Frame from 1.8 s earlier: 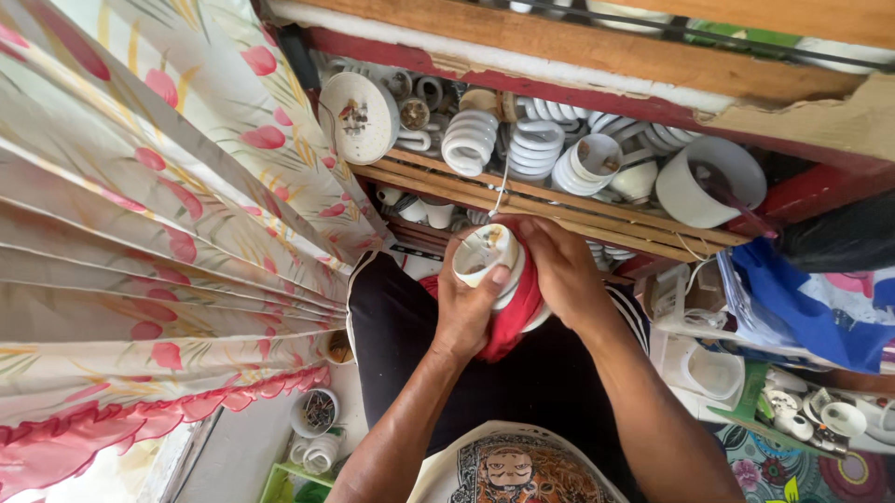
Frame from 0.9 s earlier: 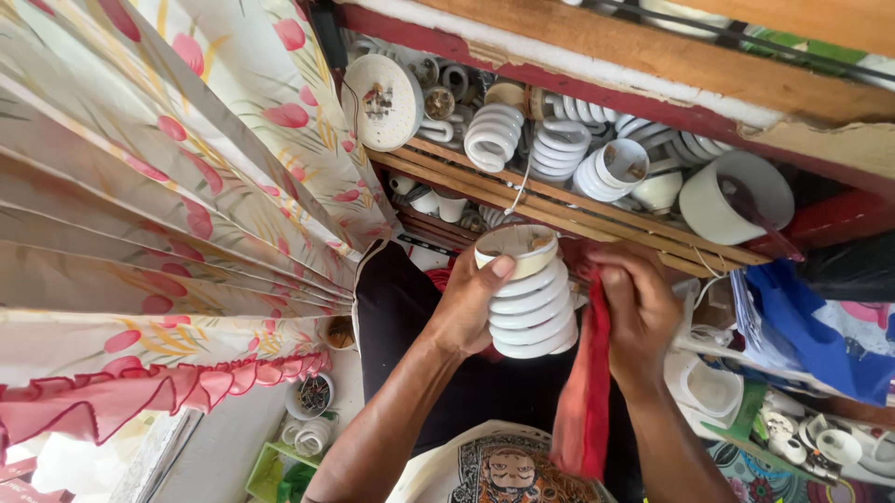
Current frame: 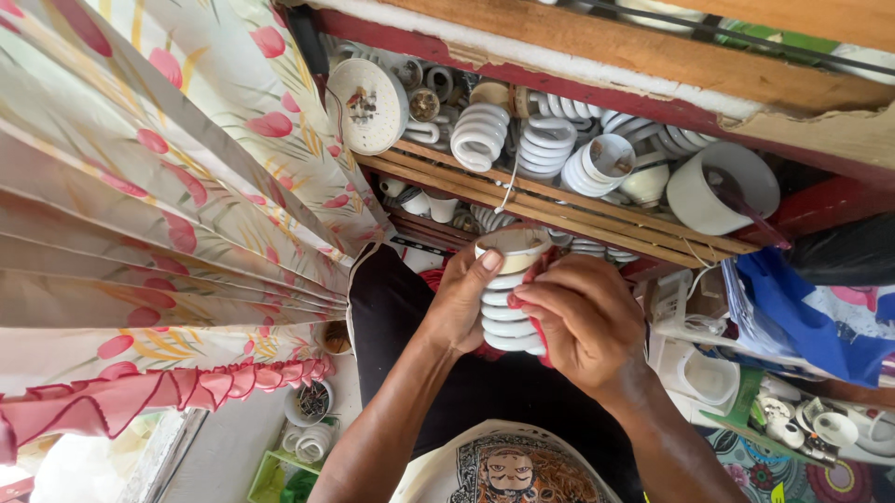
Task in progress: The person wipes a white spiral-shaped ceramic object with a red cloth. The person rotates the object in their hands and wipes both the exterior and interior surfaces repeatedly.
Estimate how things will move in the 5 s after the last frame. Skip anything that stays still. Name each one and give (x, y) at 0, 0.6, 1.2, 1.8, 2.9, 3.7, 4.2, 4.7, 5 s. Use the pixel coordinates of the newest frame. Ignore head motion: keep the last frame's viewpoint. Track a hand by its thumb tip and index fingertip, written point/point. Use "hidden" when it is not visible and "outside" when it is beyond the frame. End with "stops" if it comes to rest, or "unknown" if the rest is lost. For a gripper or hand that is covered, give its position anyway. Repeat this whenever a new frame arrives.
white spiral light bulb: (512, 292) (512, 294) (508, 281) (502, 268) (491, 261) (466, 243) (475, 246) (468, 244) (462, 238)
red wiping cloth: (531, 319) (563, 264) (539, 277) (522, 274) (533, 264) (565, 241) (547, 285) (494, 290) (487, 310)
left hand: (507, 245)/(525, 235) (497, 247)/(519, 247) (486, 224)/(521, 235) (504, 233)/(504, 232) (454, 227)/(478, 232) (442, 218)/(441, 207) (455, 221)/(450, 211) (496, 239)/(476, 226) (492, 238)/(471, 225)
right hand: (527, 297)/(519, 285) (582, 270)/(565, 264) (525, 297)/(516, 286) (513, 301)/(496, 302) (541, 241)/(530, 228) (584, 213)/(576, 208) (579, 246)/(573, 216) (498, 260)/(509, 212) (498, 268)/(502, 220)

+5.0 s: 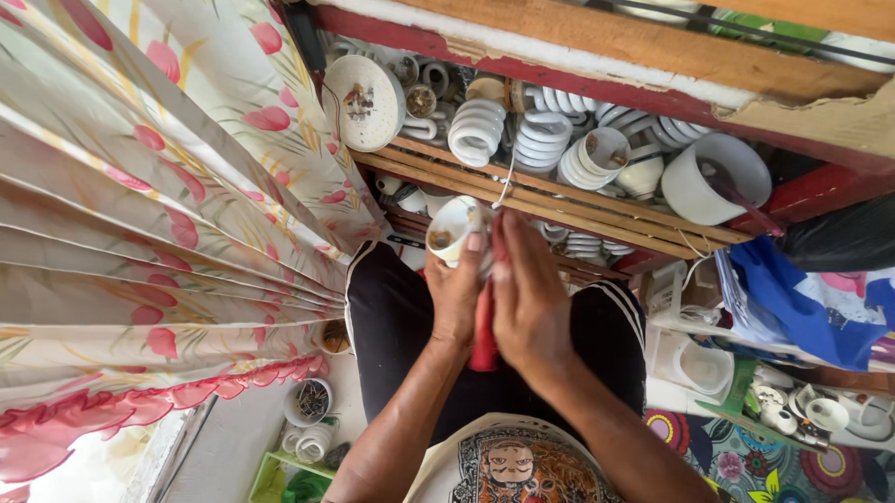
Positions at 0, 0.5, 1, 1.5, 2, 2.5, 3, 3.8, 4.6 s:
white spiral light bulb: (461, 235) (472, 240) (468, 241) (475, 254) (462, 248) (471, 255) (483, 258) (468, 253) (459, 231)
red wiping cloth: (488, 305) (504, 289) (496, 300) (501, 303) (498, 270) (496, 309) (517, 297) (503, 266) (490, 265)
left hand: (491, 233)/(470, 222) (499, 239)/(467, 219) (495, 240)/(472, 223) (510, 274)/(467, 225) (501, 261)/(459, 226) (502, 266)/(462, 229) (478, 245)/(464, 229) (469, 246)/(466, 236) (408, 200)/(459, 202)
right hand: (498, 262)/(502, 216) (524, 229)/(511, 201) (502, 283)/(510, 238) (521, 253)/(507, 222) (498, 280)/(497, 240) (518, 256)/(511, 226) (530, 234)/(512, 231) (503, 268)/(505, 229) (491, 305)/(487, 281)

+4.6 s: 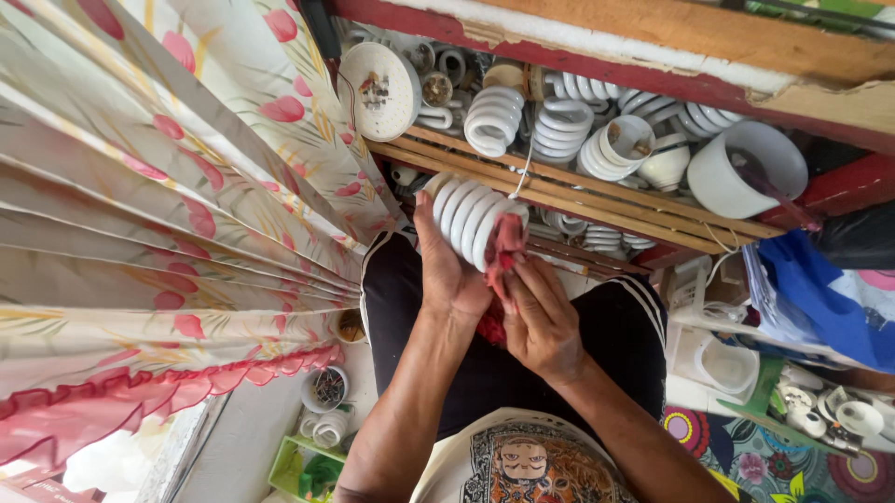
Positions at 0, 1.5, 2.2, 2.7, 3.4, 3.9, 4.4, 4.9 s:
white spiral light bulb: (473, 221) (471, 224) (502, 239) (508, 241) (502, 249) (508, 252) (511, 248) (506, 244)
red wiping cloth: (503, 256) (512, 260) (577, 255) (576, 260) (609, 284) (612, 274) (618, 271) (548, 266)
left hand: (421, 189)/(473, 191) (420, 189)/(465, 196) (462, 195)/(498, 216) (460, 191)/(509, 196) (452, 199)/(499, 221) (464, 200)/(519, 204) (464, 202)/(515, 210) (466, 203)/(506, 210)
right hand: (504, 297)/(501, 272) (516, 253)/(516, 244) (588, 252)/(588, 238) (584, 258)/(579, 251) (645, 273)/(642, 249) (646, 263)/(644, 240) (653, 258)/(662, 247) (565, 245)/(560, 233)

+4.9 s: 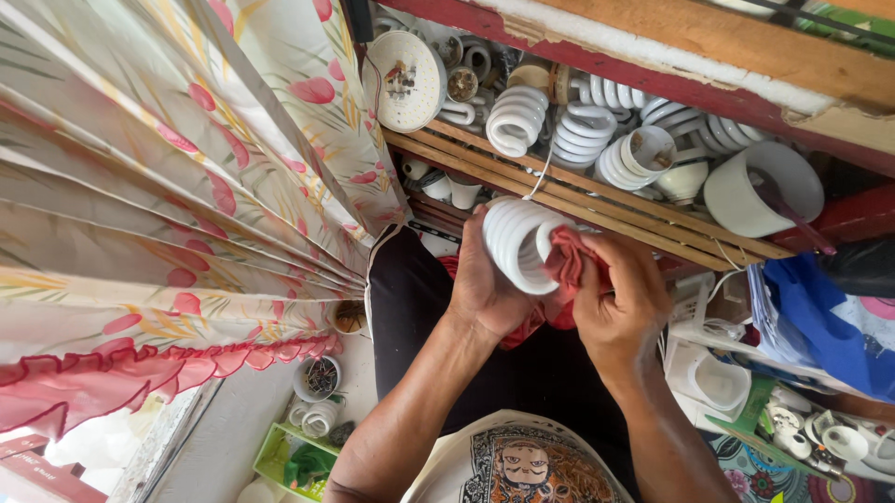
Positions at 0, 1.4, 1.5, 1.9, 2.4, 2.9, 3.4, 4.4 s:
white spiral light bulb: (524, 243) (510, 248) (513, 247) (515, 247) (510, 249) (508, 250) (512, 248) (504, 247)
red wiping cloth: (569, 268) (565, 278) (552, 250) (568, 260) (533, 257) (535, 258) (533, 248) (501, 250)
left hand: (487, 199)/(528, 209) (471, 205)/(507, 215) (474, 206)/(514, 218) (475, 206)/(508, 216) (473, 210)/(510, 220) (471, 201)/(510, 215) (478, 211)/(514, 222) (458, 219)/(469, 209)
right hand: (587, 248)/(585, 235) (558, 263)/(562, 251) (559, 248)/(561, 245) (561, 257)/(571, 233) (545, 254)/(536, 245) (545, 260)/(540, 246) (552, 246)/(557, 236) (455, 302)/(479, 281)

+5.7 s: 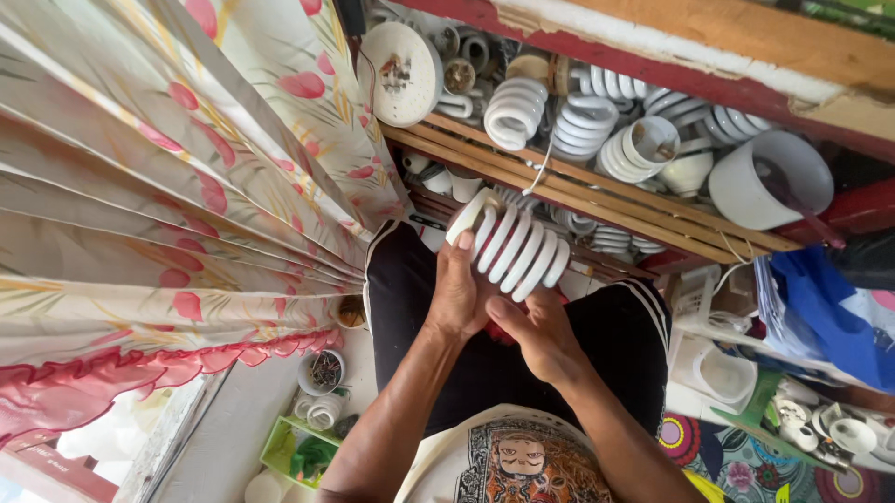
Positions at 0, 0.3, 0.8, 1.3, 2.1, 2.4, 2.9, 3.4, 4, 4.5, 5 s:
white spiral light bulb: (513, 247) (501, 248) (506, 252) (498, 255) (498, 251) (499, 253) (500, 251) (502, 248) (504, 251) (502, 242) (453, 221)
red wiping cloth: (515, 254) (501, 251) (504, 257) (499, 261) (498, 260) (494, 257) (496, 259) (499, 255) (500, 258) (502, 254) (462, 228)
left hand: (470, 220)/(487, 209) (453, 219)/(479, 218) (467, 233)/(473, 184) (452, 241)/(465, 191) (460, 240)/(464, 191) (457, 243)/(463, 192) (461, 235)/(466, 191) (461, 245)/(461, 186) (475, 246)/(476, 192) (458, 228)/(463, 182) (389, 192)/(445, 170)
right hand: (468, 304)/(473, 250) (469, 297)/(489, 238) (487, 305)/(477, 246) (488, 311)/(476, 242) (478, 300)/(472, 244) (477, 300)/(476, 235) (469, 302)/(465, 237) (471, 306)/(483, 234) (503, 308)/(493, 243) (500, 297)/(485, 241) (518, 321)/(496, 303)

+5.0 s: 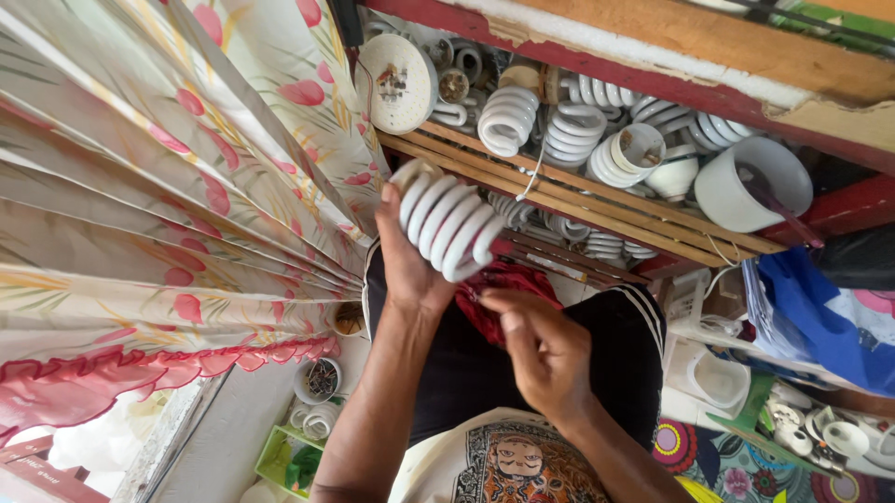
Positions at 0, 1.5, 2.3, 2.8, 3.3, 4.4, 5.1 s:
white spiral light bulb: (447, 221) (490, 234) (499, 248) (522, 263) (525, 270) (541, 306) (535, 306)
red wiping cloth: (456, 228) (544, 269) (610, 252) (606, 257) (605, 273) (582, 261) (560, 254)
left hand: (385, 192)/(439, 172) (457, 183)/(487, 202) (473, 194)/(509, 201) (493, 201)/(537, 218) (488, 206)/(531, 228) (523, 244)/(542, 239) (533, 238)/(544, 233)
right hand: (510, 314)/(489, 297) (523, 282)/(539, 257) (641, 248)/(651, 223) (643, 259)/(647, 234) (636, 271)/(635, 235) (603, 250)/(603, 257) (583, 257)/(572, 253)

